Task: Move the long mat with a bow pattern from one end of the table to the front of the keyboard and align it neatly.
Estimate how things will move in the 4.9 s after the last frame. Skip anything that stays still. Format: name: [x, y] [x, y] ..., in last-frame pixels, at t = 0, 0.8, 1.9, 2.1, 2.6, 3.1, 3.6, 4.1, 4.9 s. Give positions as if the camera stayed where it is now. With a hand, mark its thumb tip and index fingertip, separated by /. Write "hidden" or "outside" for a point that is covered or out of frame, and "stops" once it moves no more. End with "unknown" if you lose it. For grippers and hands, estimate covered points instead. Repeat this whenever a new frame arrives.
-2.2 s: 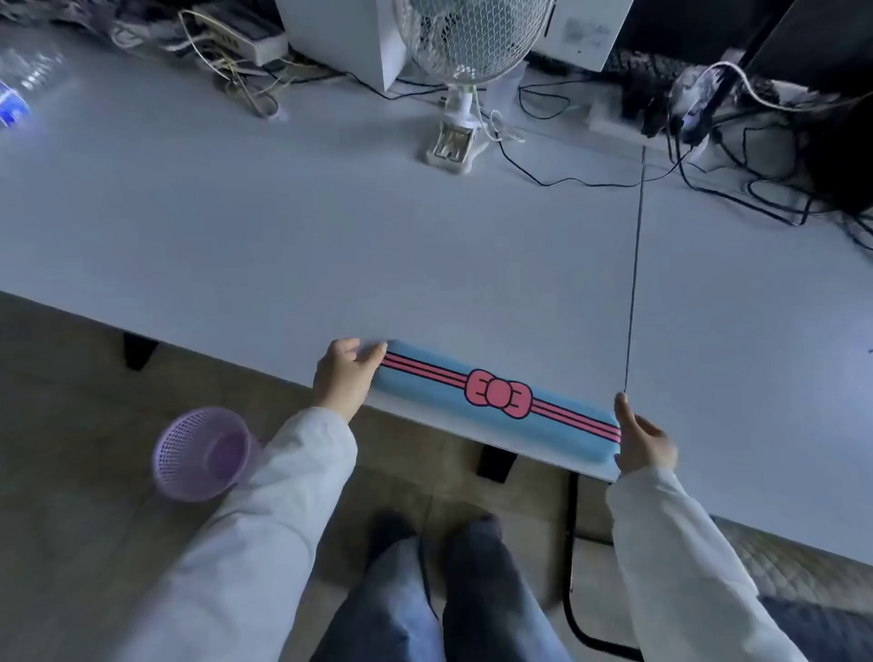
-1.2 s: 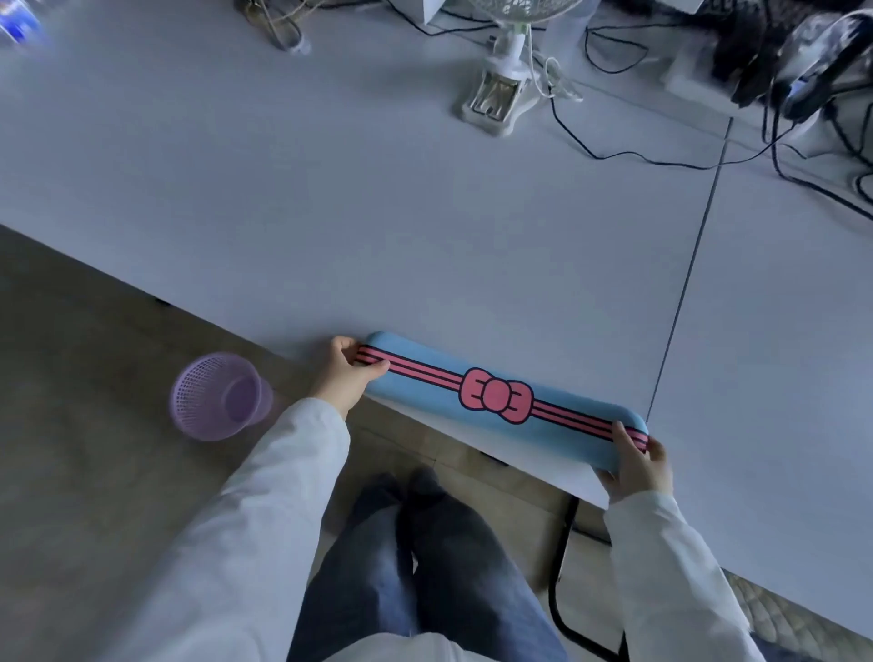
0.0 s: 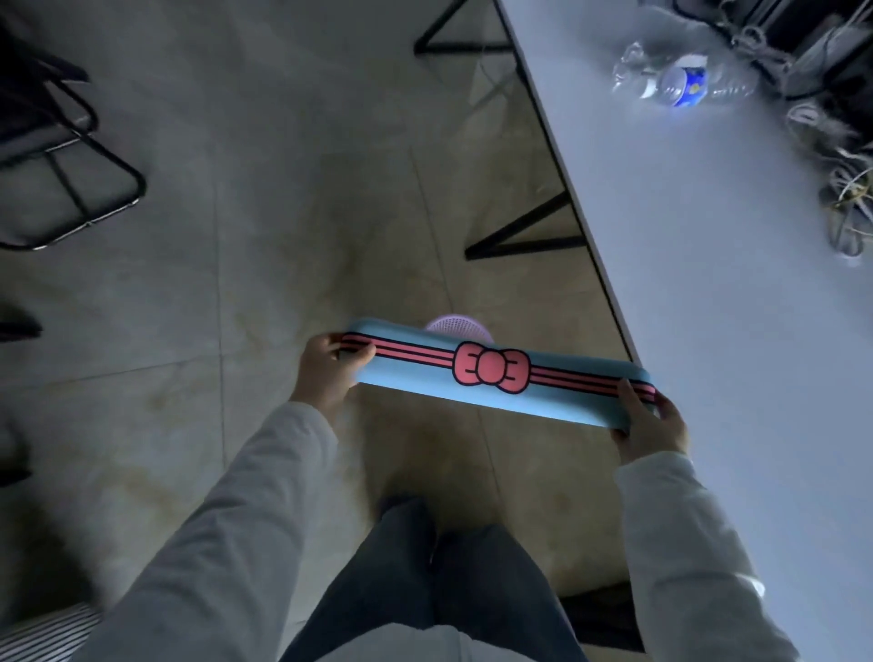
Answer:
long blue mat with pink bow: [491, 370] [362, 200] [283, 30] outside outside outside outside outside outside
left hand: [381, 344]/[374, 343] [245, 209]/[224, 216] [186, 9]/[177, 23] outside outside outside outside outside outside
right hand: [624, 381]/[634, 383] [465, 167]/[481, 176] [372, 18]/[392, 39] outside/[406, 5] outside outside outside outside outside

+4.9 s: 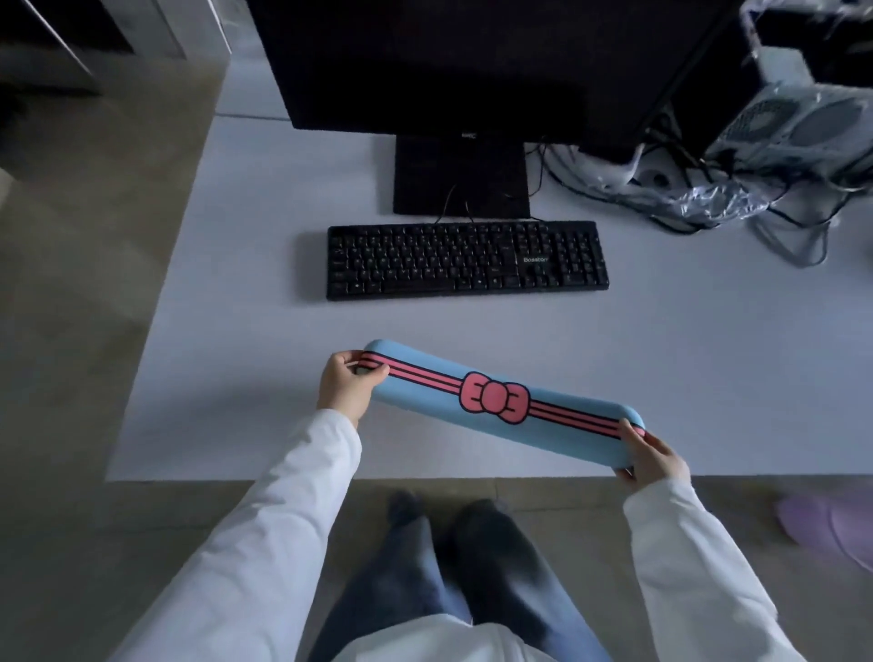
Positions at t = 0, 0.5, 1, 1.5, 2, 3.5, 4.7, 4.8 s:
long blue mat with pink bow: [494, 400] [502, 396] [500, 397] [498, 398] [498, 392] [492, 364] stops
left hand: [387, 364]/[366, 355] [407, 344]/[387, 332] [394, 333]/[375, 329] [409, 346]/[379, 342] [400, 360]/[378, 348] [488, 377]/[486, 348] [386, 350]/[381, 334] [430, 338]/[427, 321]
right hand: [620, 419]/[621, 420] [620, 441]/[621, 443] [627, 437]/[644, 443] [609, 432]/[623, 448] [615, 413]/[625, 416] [500, 364]/[499, 334] [656, 372]/[661, 359] [685, 383]/[685, 373]

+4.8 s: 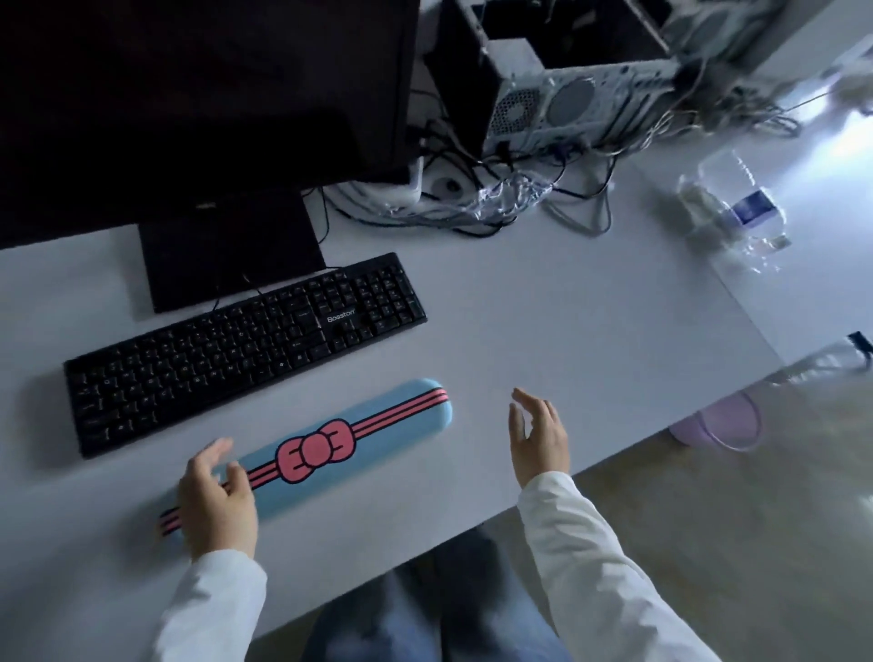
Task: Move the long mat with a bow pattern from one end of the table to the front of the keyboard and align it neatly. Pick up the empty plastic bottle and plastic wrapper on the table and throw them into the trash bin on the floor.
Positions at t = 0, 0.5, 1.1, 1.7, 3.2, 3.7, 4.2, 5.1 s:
clear plastic bottle with blue label: [747, 202] [747, 202] [747, 202] [747, 202] [794, 190] [835, 207] outside outside
clear plastic wrapper: [711, 220] [711, 220] [711, 220] [711, 220] [720, 210] [766, 218] outside [855, 393]
left hand: [229, 462]/[224, 440] [534, 426]/[538, 418] [735, 374]/[744, 372] [744, 265]/[725, 267] [739, 212]/[708, 211] [792, 213]/[746, 216] outside/[857, 265] outside/[839, 376]
right hand: [514, 405]/[516, 390] [728, 439]/[711, 430] outside/[856, 434] [849, 288]/[847, 294] [797, 197]/[803, 206] [844, 209]/[824, 238] outside outside

